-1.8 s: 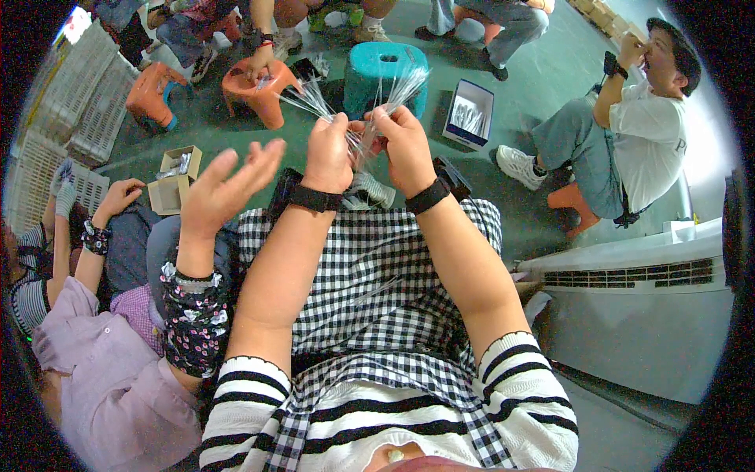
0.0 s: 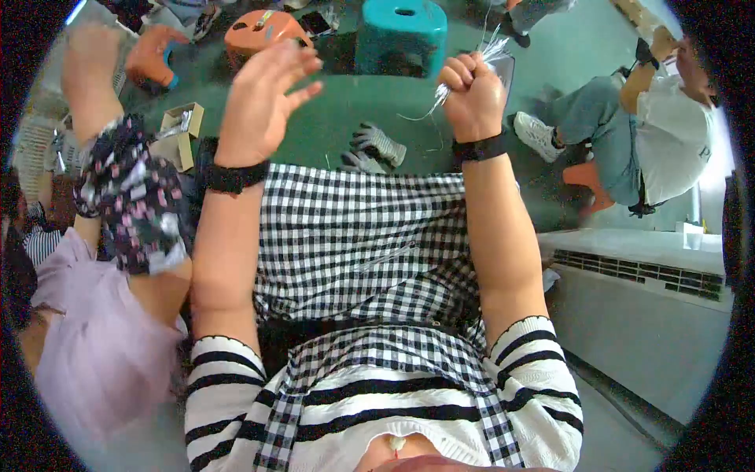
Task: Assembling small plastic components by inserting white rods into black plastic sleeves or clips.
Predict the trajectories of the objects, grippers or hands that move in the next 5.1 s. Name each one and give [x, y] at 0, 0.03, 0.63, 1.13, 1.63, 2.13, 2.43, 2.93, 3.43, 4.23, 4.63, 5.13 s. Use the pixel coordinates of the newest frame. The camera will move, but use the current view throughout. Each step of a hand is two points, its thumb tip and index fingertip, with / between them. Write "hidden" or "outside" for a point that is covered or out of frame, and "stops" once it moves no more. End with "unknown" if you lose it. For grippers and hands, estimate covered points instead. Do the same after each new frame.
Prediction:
bundle of white twist ties: [474, 68] [474, 68] [470, 66] [474, 60] [480, 62] [511, 73] [459, 45] [440, 49] [448, 44] [473, 51] [501, 56] [460, 48]
bent white twist tie: hidden hidden hidden hidden [422, 98] [355, 51] [357, 48] [394, 67] [405, 62] [422, 67] [444, 60] [419, 61]
left hand: [286, 52]/[299, 46] [303, 60]/[315, 53] [414, 116]/[406, 106] [427, 116]/[430, 122] [411, 109]/[400, 125] [352, 60]/[364, 75] [352, 56]/[367, 67] [393, 78]/[397, 98] [390, 76]/[398, 90] [397, 93]/[391, 114] [389, 90]/[390, 110] [392, 73]/[402, 80]
right hand: [481, 51]/[477, 64] [482, 50]/[477, 64] [473, 47]/[471, 60] [470, 48]/[466, 59] [481, 50]/[477, 61] [526, 56]/[513, 64] [431, 46]/[432, 38] [408, 51]/[402, 54] [416, 51]/[409, 55] [452, 42]/[442, 48] [481, 40]/[472, 45] [426, 50]/[424, 59]

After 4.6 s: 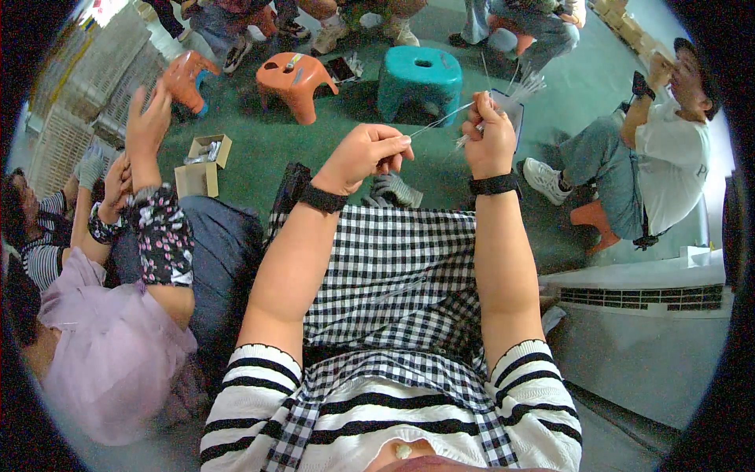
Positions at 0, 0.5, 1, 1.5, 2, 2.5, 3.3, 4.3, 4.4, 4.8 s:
bundle of white twist ties: [504, 106] [468, 101] [465, 104] [396, 107] [358, 103] [326, 104] [346, 103] [339, 104] [339, 102] [345, 101]
bent white twist tie: [454, 113] [433, 114] [394, 100] hidden hidden hidden hidden hidden hidden hidden
left hand: [407, 140]/[408, 158] [409, 125]/[418, 131] [389, 116]/[398, 122] [408, 117]/[412, 110] [363, 96]/[375, 109] [322, 91]/[334, 102] [343, 93]/[359, 92] [337, 94]/[354, 96] [337, 93]/[354, 96] [342, 93]/[362, 95]
right hand: [486, 92]/[478, 97] [439, 104]/[437, 112] [453, 98]/[446, 103] [390, 130]/[387, 130] [382, 141]/[385, 144] [388, 133]/[404, 134] [382, 150]/[389, 149] [384, 148]/[390, 137] [385, 147]/[392, 135] [375, 169]/[376, 150]

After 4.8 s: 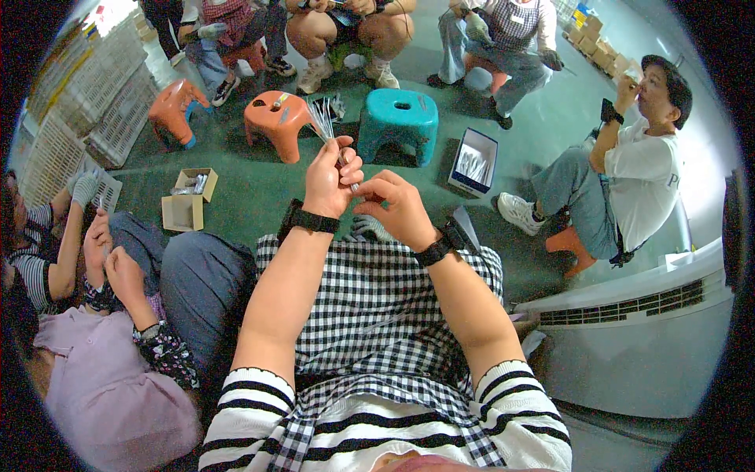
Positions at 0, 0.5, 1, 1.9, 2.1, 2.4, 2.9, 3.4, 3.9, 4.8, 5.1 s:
bundle of white twist ties: [334, 146] [332, 145] [329, 146] [315, 144] [316, 143] [321, 141] [331, 143] [337, 142] [370, 136] [412, 167] [423, 171]
left hand: [331, 138]/[349, 141] [329, 139]/[347, 140] [323, 137]/[340, 138] [310, 135]/[323, 132] [312, 135]/[326, 132] [318, 136]/[333, 132] [328, 138]/[345, 135] [334, 138]/[354, 138] [363, 147]/[373, 158] [407, 179]/[401, 197] [406, 192]/[399, 208]
right hand: [360, 209]/[361, 192] [363, 219]/[359, 196] [362, 218]/[358, 202] [358, 203]/[362, 197] [359, 199]/[368, 198] [360, 195]/[371, 189] [363, 194]/[377, 181] [362, 196]/[377, 180] [381, 167]/[385, 160] [425, 146]/[414, 154] [454, 142]/[443, 148]

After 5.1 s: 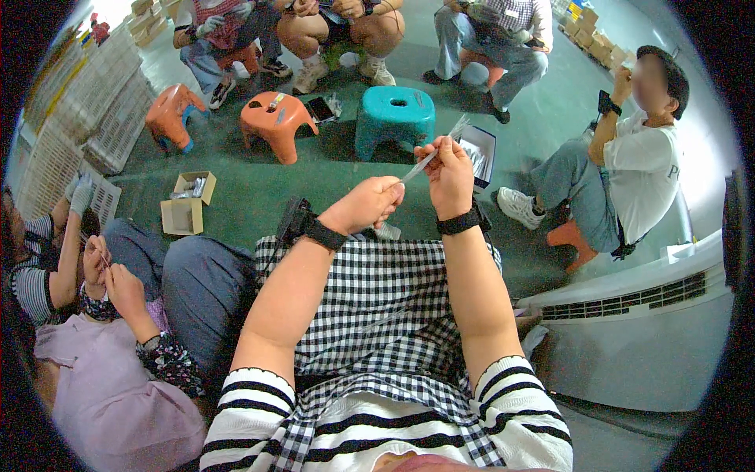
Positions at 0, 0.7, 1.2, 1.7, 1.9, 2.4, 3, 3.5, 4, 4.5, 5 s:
bundle of white twist ties: [418, 168] [388, 159] [386, 163] [387, 163] [391, 165] [384, 166] [353, 158] [374, 165] [362, 155] stops
single white twist tie: hidden hidden hidden hidden hidden [403, 159] [405, 169] [408, 159] [385, 157] [383, 166] [385, 170]
left hand: [402, 189]/[395, 205] [388, 163]/[391, 176] [386, 164]/[397, 177] [389, 166]/[398, 178] [391, 168]/[400, 179] [390, 169]/[391, 177] [375, 156]/[378, 166] [394, 174]/[396, 181] [379, 168]/[378, 176] stops
right hand: [449, 137]/[437, 143] [394, 152]/[388, 146] [404, 150]/[411, 125] [408, 146]/[408, 144] [412, 144]/[409, 146] [424, 140]/[422, 145] [454, 137]/[449, 142] [433, 138]/[429, 144] [397, 173]/[385, 155] [397, 175]/[387, 164] [393, 170]/[392, 168]

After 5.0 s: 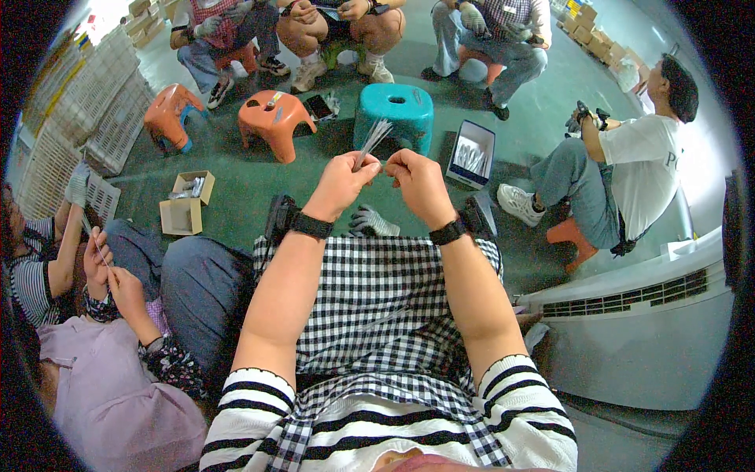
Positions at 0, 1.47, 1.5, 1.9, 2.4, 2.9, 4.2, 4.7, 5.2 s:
bundle of white twist ties: [362, 155] [344, 145] [340, 144] [332, 140] [333, 141] [327, 141] [344, 137] [341, 143] [329, 139]
single white twist tie: [383, 168] [393, 153] [388, 153] [374, 156] [372, 162] [366, 161] [376, 159] [373, 159] [364, 158]
left hand: [379, 166]/[379, 171] [373, 144]/[379, 148] [370, 144]/[376, 149] [363, 138]/[367, 148] [362, 144]/[365, 154] [360, 146]/[362, 155] [373, 146]/[372, 156] [371, 147]/[368, 158] [360, 146]/[359, 155]
right hand: [392, 167]/[391, 165] [401, 158]/[401, 153] [398, 158]/[399, 153] [390, 166]/[385, 167] [385, 171]/[385, 179] [377, 177]/[381, 183] [392, 168]/[391, 169] [385, 172]/[399, 175] [377, 168]/[376, 179]

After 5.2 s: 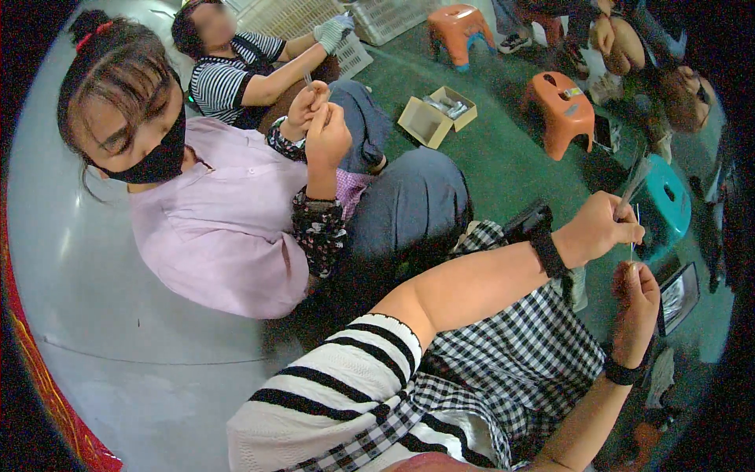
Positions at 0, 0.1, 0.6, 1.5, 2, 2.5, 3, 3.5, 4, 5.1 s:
bundle of white twist ties: [624, 201] [621, 200] [618, 190] [615, 191] [616, 184] [612, 200] [621, 194] [619, 197] [614, 194] [610, 197]
left hand: [641, 234]/[633, 241] [639, 233]/[632, 239] [641, 224]/[630, 232] [638, 222]/[630, 231] [638, 219]/[630, 228] [632, 228]/[629, 235] [641, 227]/[635, 231] [634, 232]/[632, 236] [637, 225]/[633, 228] [629, 214]/[630, 223]
right hand: [633, 263]/[623, 270] [630, 262]/[622, 271] [634, 260]/[620, 268] [625, 264]/[625, 280] [621, 272]/[627, 291] [617, 275]/[619, 291] [622, 278]/[629, 297] [626, 279]/[616, 290] stops

